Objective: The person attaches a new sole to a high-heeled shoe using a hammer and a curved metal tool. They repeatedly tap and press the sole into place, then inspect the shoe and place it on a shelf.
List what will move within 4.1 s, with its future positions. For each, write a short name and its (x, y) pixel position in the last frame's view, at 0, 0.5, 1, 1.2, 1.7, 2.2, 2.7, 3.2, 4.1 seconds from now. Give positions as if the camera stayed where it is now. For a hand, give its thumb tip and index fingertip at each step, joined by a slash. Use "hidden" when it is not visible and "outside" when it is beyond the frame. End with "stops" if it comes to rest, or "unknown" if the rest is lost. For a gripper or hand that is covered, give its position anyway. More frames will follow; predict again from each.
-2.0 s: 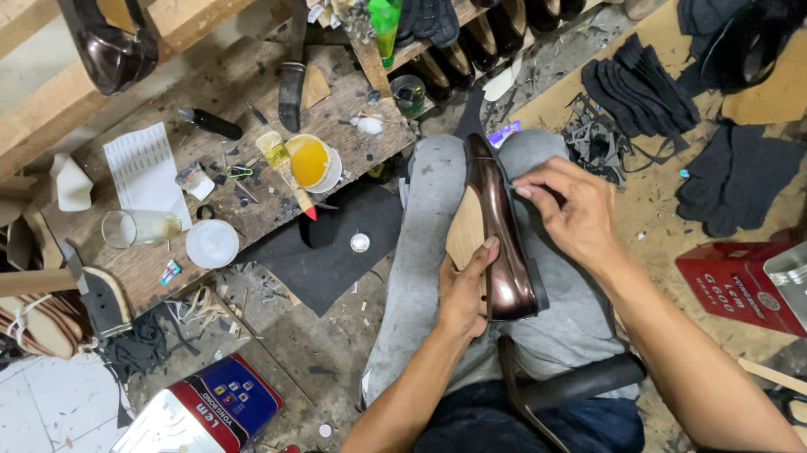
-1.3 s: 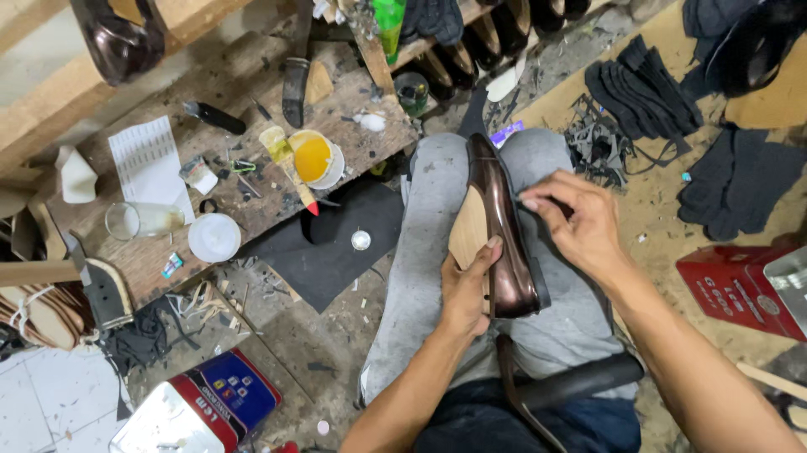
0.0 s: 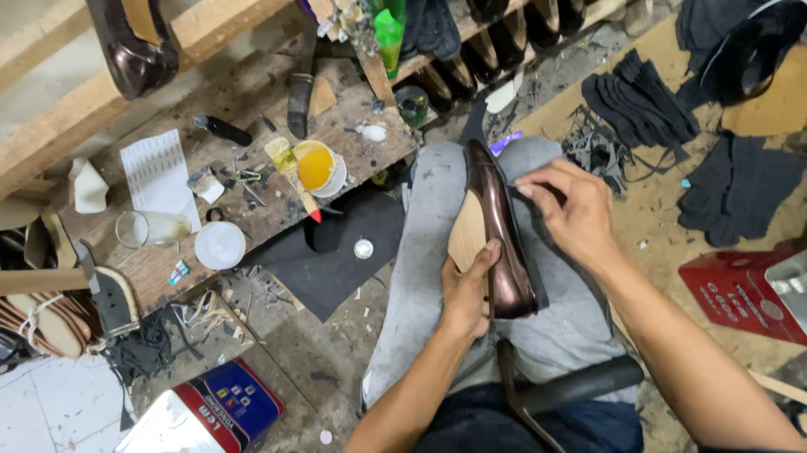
bronze shoe with black sole on wooden last: (497, 234) (492, 231) (470, 289) (458, 285) (457, 287) (462, 289) (485, 242) (540, 211) (542, 220)
thin metal pick: (521, 187) (552, 196) (508, 240) (500, 251) (481, 250) (480, 234) (539, 252) (662, 205) (656, 220)
left hand: (494, 246)/(490, 235) (480, 254)/(482, 238) (438, 223)/(479, 211) (425, 202)/(454, 209) (413, 194)/(435, 213) (427, 194)/(452, 211) (528, 274)/(461, 149) (492, 264)/(461, 154) (488, 244)/(461, 176)
right hand: (528, 191)/(525, 181) (559, 206)/(556, 198) (516, 253)/(510, 244) (510, 263)/(506, 254) (486, 259)/(482, 247) (493, 243)/(484, 234) (548, 261)/(593, 161) (610, 224)/(626, 176) (626, 229)/(634, 210)

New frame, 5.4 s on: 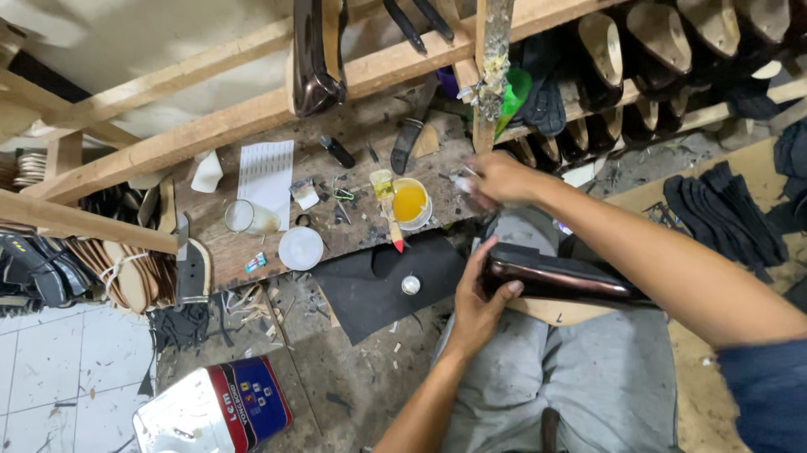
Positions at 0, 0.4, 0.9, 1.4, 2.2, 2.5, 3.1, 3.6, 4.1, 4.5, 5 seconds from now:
bronze shoe with black sole on wooden last: (561, 284) (577, 279) (609, 251) (605, 240) (604, 238) (583, 220) (588, 222) (608, 247) (602, 248) (601, 255) (610, 255)
curved metal hammer with black handle: (550, 434) (550, 434) (650, 440) (661, 344) (701, 383) (744, 300) (749, 310) hidden (759, 368) outside (795, 386)
thin metal pick: (464, 174) (463, 193) stops
left hand: (521, 286)/(496, 239) (526, 281)/(501, 237) (560, 270)/(532, 201) (558, 258)/(530, 204) (552, 249)/(520, 198) (550, 223)/(539, 198) (556, 228)/(542, 199) (554, 269)/(524, 218) (551, 269)/(524, 215) (546, 273)/(521, 222) (538, 246)/(531, 222)
right hand: (469, 185)/(461, 172) (614, 359)/(607, 352) (586, 413)/(607, 397) (592, 303)/(613, 307) (605, 276)/(629, 275) (638, 245)/(646, 252) (635, 255)/(643, 265) (722, 386)/(707, 371) (632, 332)/(644, 308) (644, 334)/(656, 323) (622, 337)/(636, 319)

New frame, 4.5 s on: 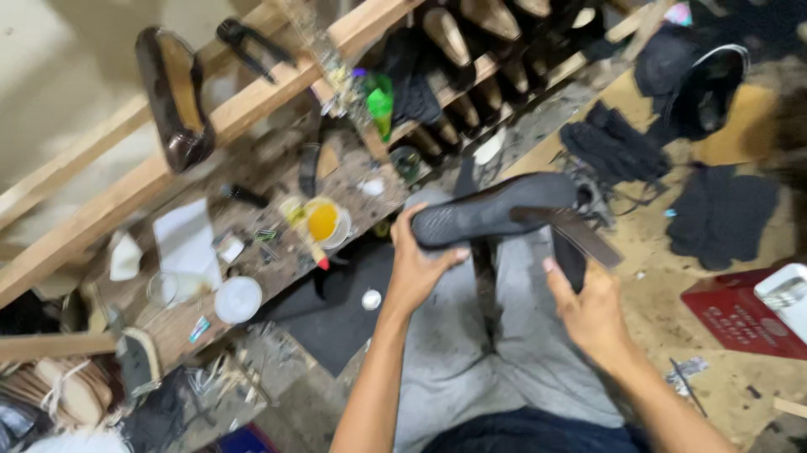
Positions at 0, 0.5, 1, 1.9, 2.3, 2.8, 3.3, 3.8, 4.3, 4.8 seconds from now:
bronze shoe with black sole on wooden last: (494, 211) (502, 209) (503, 211) (497, 210) (498, 214) (496, 208) (507, 207) (499, 202) (505, 207) (460, 225)
curved metal hammer with black handle: (569, 249) (541, 256) (623, 306) (637, 245) (753, 246) (644, 229) (546, 252) (483, 243) (498, 277) (530, 390)
left hand: (457, 243)/(421, 206) (442, 222)/(432, 203) (445, 218)/(434, 201) (441, 217)/(432, 201) (438, 218)/(428, 201) (440, 210)/(429, 192) (445, 210)/(435, 193) (406, 206)/(428, 193) (414, 213)/(428, 199) (486, 264)/(437, 194)
right hand: (545, 266)/(553, 254) (526, 274)/(535, 255) (553, 290)/(553, 283) (588, 267)/(587, 277) (653, 247)/(632, 261) (610, 259)/(609, 281) (528, 264)/(534, 265) (485, 255)/(496, 239) (504, 297)/(513, 288) (596, 290)/(599, 277)

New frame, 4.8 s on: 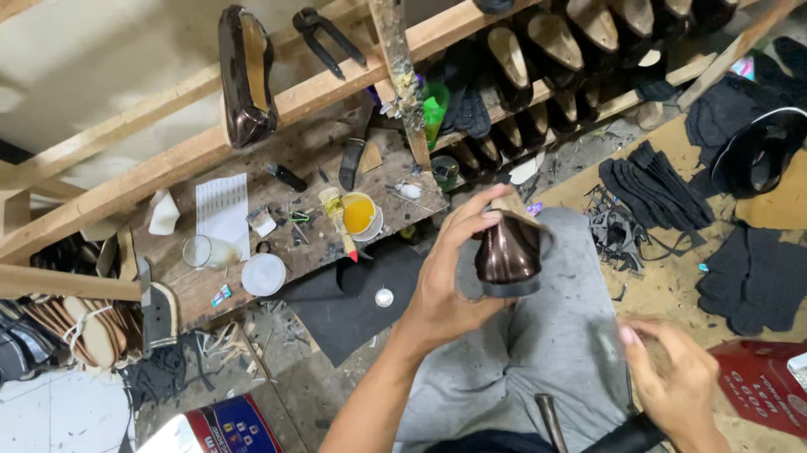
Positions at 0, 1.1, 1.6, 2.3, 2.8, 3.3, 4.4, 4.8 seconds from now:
bronze shoe with black sole on wooden last: (509, 249) (532, 263) (570, 264) (564, 265) (550, 273) (468, 307) (497, 274) (517, 266)
left hand: (525, 291)/(495, 216) (543, 310)/(512, 224) (447, 254)/(443, 226) (460, 255)/(448, 223) (418, 249)/(437, 213) (382, 211)/(427, 220) (438, 208)/(456, 179) (440, 209)/(452, 187)
right hand: (625, 334)/(630, 322) (531, 309)/(567, 248) (654, 293)/(646, 253) (649, 287)/(635, 243) (598, 330)/(608, 268) (491, 368)/(475, 357) (515, 339)/(534, 273) (600, 418)/(582, 397)

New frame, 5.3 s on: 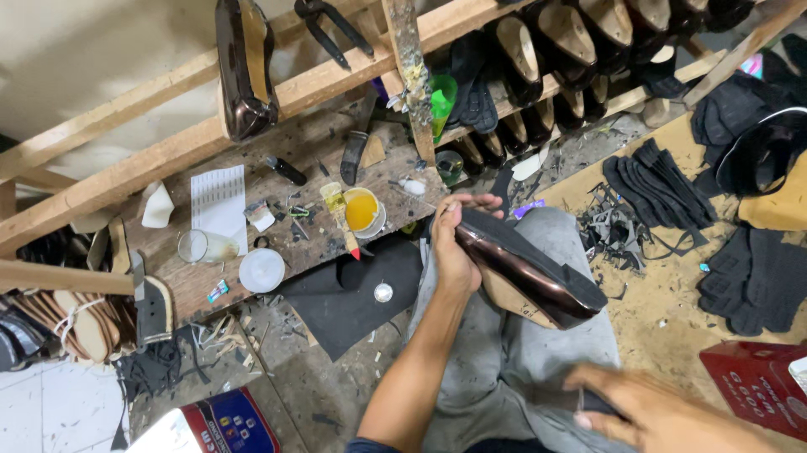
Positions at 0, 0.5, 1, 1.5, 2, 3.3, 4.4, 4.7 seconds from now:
bronze shoe with black sole on wooden last: (527, 271) (524, 269) (522, 269) (508, 263) (517, 269) (118, 60) outside outside
bronze shoe without sole, tan underside: (246, 68) (246, 68) (246, 68) (246, 68) (246, 68) (246, 68) (244, 52) (326, 146)
curved metal hammer with black handle: (586, 405) (690, 267) (584, 253) (572, 276) (563, 390) hidden hidden hidden
left hand: (457, 211)/(469, 203) (447, 213)/(465, 214) (444, 217)/(463, 218) (441, 216)/(459, 216) (436, 209)/(455, 212) (217, 223)/(178, 201) (262, 9)/outside (333, 142)/(295, 106)
right hand: (590, 424)/(573, 388) (680, 283)/(671, 263) (555, 273)/(555, 251) (552, 291)/(558, 303) (568, 389)/(569, 374) (511, 271)/(530, 223) (507, 273)/(494, 254) (512, 279)/(502, 262)

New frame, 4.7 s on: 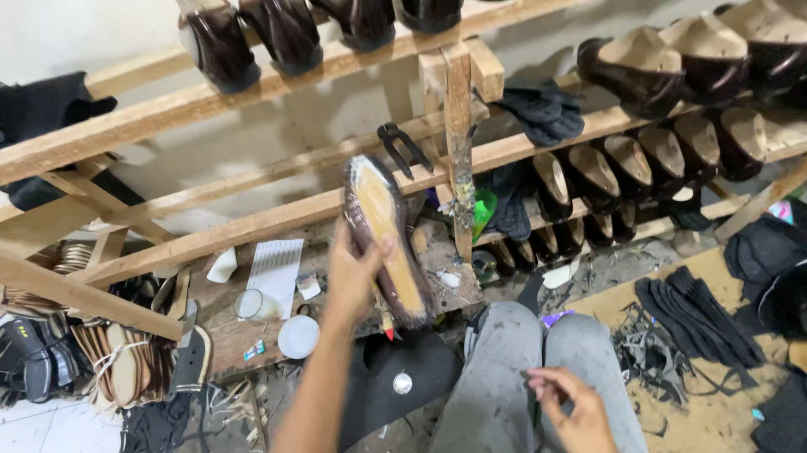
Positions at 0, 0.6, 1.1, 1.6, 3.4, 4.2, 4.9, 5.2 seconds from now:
bronze shoe without sole, tan underside: (386, 242) (541, 409) (541, 410) (541, 412) (531, 396) stops
black rubber sole: (542, 111) (542, 111) (542, 111) (542, 111) (542, 111) (551, 122) (511, 140) (510, 139)
left hand: (393, 240)/(368, 208) (548, 405)/(540, 360) (547, 374)/(548, 351) (534, 339)/(551, 334) (507, 332)/(536, 339) (512, 330)/(542, 336) (516, 331)/(542, 336) (518, 327)/(544, 330)
right hand: (540, 390)/(530, 370) (574, 388)/(570, 360) (567, 389)/(570, 364) (617, 316)/(610, 304) (605, 76)/(600, 67) (509, 85)/(513, 62) (524, 119)/(533, 86) (532, 87)/(529, 76)

